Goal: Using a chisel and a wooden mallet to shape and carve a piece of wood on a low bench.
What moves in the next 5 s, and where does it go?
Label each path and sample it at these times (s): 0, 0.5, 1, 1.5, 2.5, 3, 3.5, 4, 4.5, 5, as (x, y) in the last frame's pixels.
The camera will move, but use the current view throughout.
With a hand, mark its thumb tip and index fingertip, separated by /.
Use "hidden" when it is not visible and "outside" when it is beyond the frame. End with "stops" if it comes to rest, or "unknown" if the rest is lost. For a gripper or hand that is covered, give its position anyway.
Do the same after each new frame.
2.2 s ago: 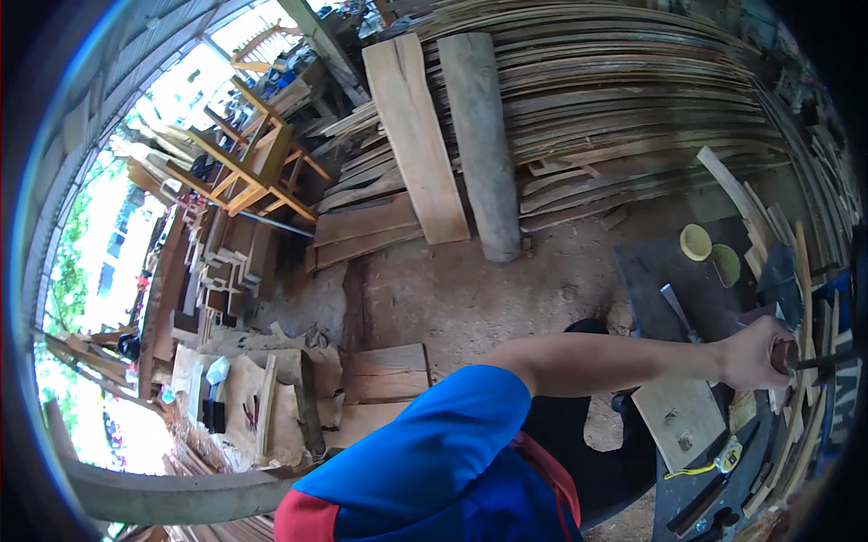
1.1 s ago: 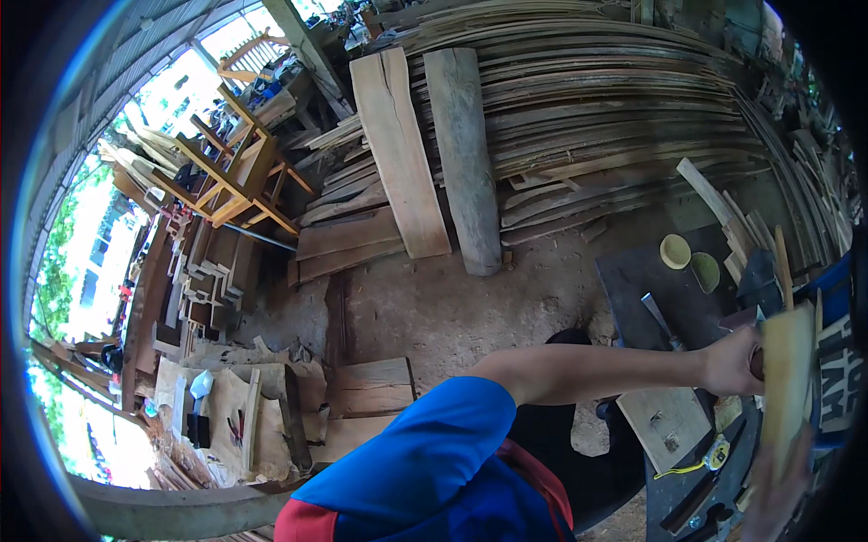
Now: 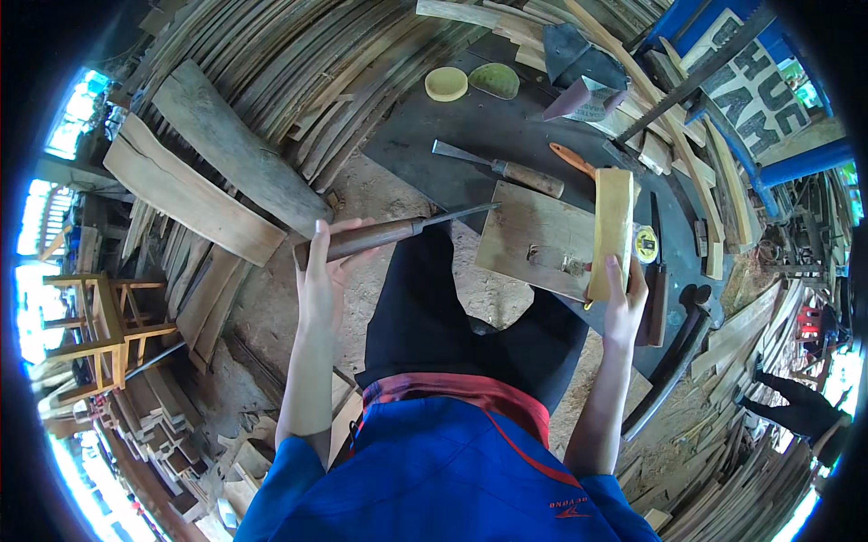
narrow chisel with brown wooden handle: (393, 232) (390, 181) (509, 86) (538, 89) (564, 105) (561, 102) (569, 100) (569, 99) (579, 107) (577, 118)
pale wooden block mallet: (612, 233) (584, 190) (587, 186) (588, 185) (589, 187) (587, 188) (587, 188) (589, 188) (588, 191) (591, 197)
left hand: (314, 222)/(355, 224) (341, 107)/(361, 154) (570, 62)/(540, 80) (592, 71)/(565, 64) (609, 97)/(580, 64) (602, 86)/(569, 60) (604, 91)/(577, 63) (603, 90)/(575, 65) (610, 116)/(584, 81) (601, 126)/(580, 104)
right hand: (612, 256)/(604, 255) (584, 213)/(580, 209) stops

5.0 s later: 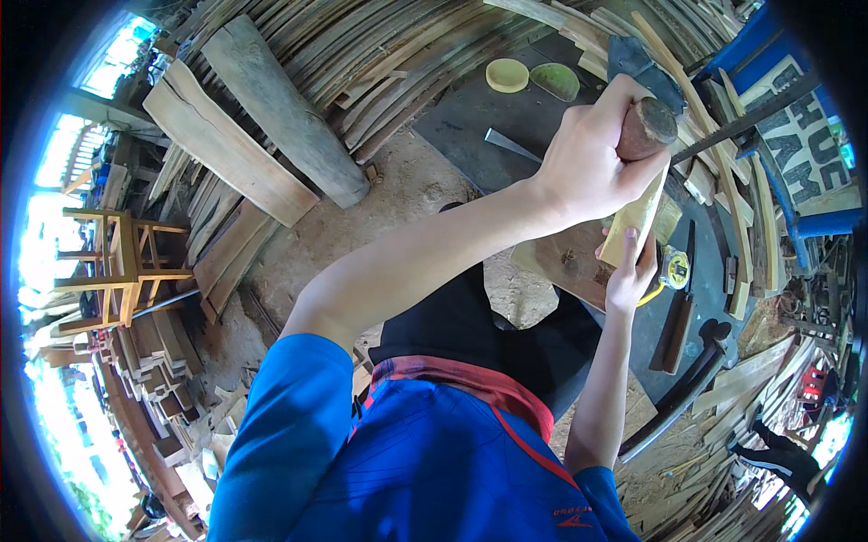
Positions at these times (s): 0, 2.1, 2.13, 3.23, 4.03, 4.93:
narrow chisel with brown wooden handle: (643, 133) (622, 172) (613, 172) (336, 199) (439, 237) (416, 237)
pale wooden block mallet: (636, 214) (702, 170) (681, 166) (625, 200) (621, 200) (612, 194)
left hand: (664, 145)/(648, 119) (666, 168)/(670, 132) (667, 164)/(670, 135) (264, 148)/(275, 170) (525, 253)/(538, 198) (433, 247)/(425, 234)
right hand: (633, 228)/(626, 222) (757, 255)/(784, 205) (721, 257)/(750, 193) (622, 222)/(619, 220) (614, 225)/(622, 220) (611, 225)/(635, 213)

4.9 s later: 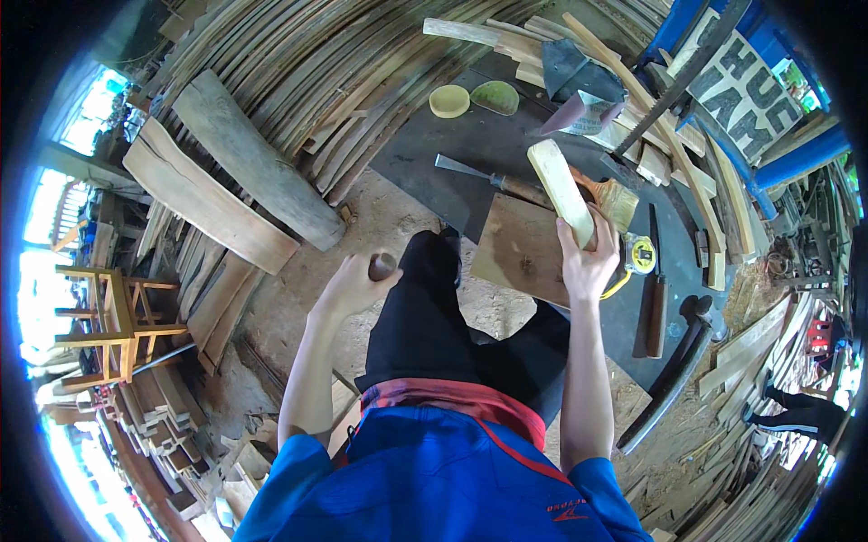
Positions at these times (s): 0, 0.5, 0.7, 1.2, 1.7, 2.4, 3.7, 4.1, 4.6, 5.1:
narrow chisel with brown wooden handle: (382, 267) (437, 311) (499, 328) (540, 329) (566, 149) (528, 133) (529, 130) (519, 128) (521, 122) (583, 117)
pale wooden block mallet: (562, 194) (605, 233) (600, 232) (586, 223) (586, 223) (586, 223) hidden hidden hidden hidden
left hand: (399, 274)/(391, 263) (484, 346)/(450, 304) (539, 462)/(524, 387) (565, 416)/(581, 361) (461, 280)/(456, 262) (480, 277)/(471, 249) (478, 274)/(471, 248) (481, 277)/(473, 252) (480, 272)/(471, 249) (631, 155)/(616, 91)
right hand: (564, 223)/(587, 207) (596, 259)/(623, 250) (585, 266)/(626, 238) (526, 314)/(518, 278) (540, 144)/(541, 121) (509, 103)/(508, 117) (511, 86)/(526, 111) (498, 79)/(520, 116) (497, 72)/(513, 101) (579, 140)/(562, 113)

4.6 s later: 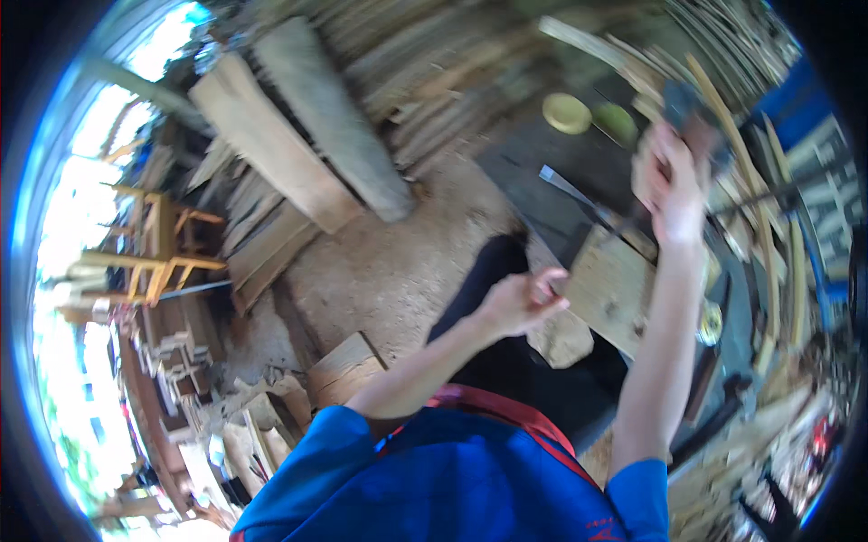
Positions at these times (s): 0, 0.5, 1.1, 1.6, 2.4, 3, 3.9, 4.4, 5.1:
narrow chisel with brown wooden handle: (665, 183) (717, 196) (711, 227) (727, 208) (699, 201) (593, 131) (687, 167) (682, 169) (669, 190)
pale wooden block mallet: hidden hidden (684, 308) (704, 305) (715, 275) (675, 246) (688, 261) stops
left hand: (564, 303)/(560, 276) (761, 271)/(765, 200) (749, 229)/(720, 230) (749, 208)/(727, 210) (722, 225)/(702, 217) (644, 128)/(627, 153) (718, 186)/(691, 209) (720, 184)/(694, 208) (710, 174)/(681, 195)
right hand: (658, 123)/(662, 157) (697, 208)/(685, 173) (687, 333)/(707, 330) (695, 326)/(714, 323) (713, 300)/(693, 294) (681, 284)/(668, 278) (692, 292)/(673, 283) (690, 292)/(668, 294) (671, 286)/(659, 281)

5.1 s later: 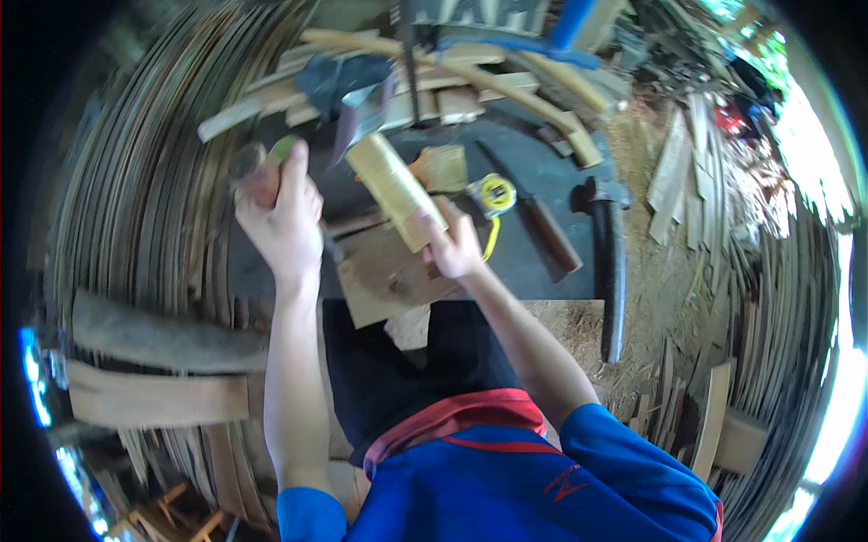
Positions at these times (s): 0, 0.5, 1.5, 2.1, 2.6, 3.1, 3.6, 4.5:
narrow chisel with brown wooden handle: (282, 201) (279, 204) (264, 223) (281, 204) (272, 191) (287, 159) (296, 160) (287, 177)
pale wooden block mallet: (396, 191) (417, 200) (422, 180) (431, 180) (436, 174) (332, 31) outside (303, 15)
left hand: (298, 144)/(296, 188) (270, 142)/(269, 187) (257, 160)/(255, 215) (297, 152)/(287, 176) (292, 138)/(284, 181) (315, 128)/(303, 163) (321, 138)/(321, 173) (312, 150)/(310, 186)
right hand: (421, 214)/(418, 217) (442, 219)/(440, 221) (447, 202)/(438, 210) (452, 199)/(444, 210) (461, 197)/(447, 208) (369, 72)/(392, 16) outside (300, 94)/(390, 3)

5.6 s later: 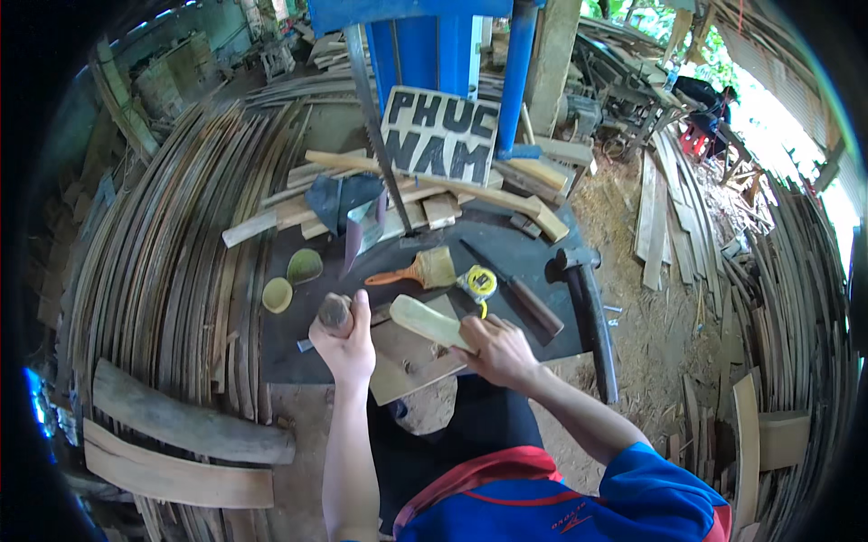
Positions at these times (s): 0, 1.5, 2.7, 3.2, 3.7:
narrow chisel with brown wooden handle: (336, 317) (291, 388) (262, 397) (354, 471) (459, 438)
pale wooden block mallet: (434, 325) (430, 322) (442, 312) (530, 254) (513, 267)
left hand: (361, 293)/(357, 318) (233, 367)/(252, 389) (228, 363)/(238, 390) (394, 471)/(354, 472) (490, 477)/(488, 475)
right hand: (456, 350)/(470, 330) (457, 345)/(466, 317) (469, 337)/(479, 312) (540, 274)/(558, 260) (446, 434)/(432, 452)

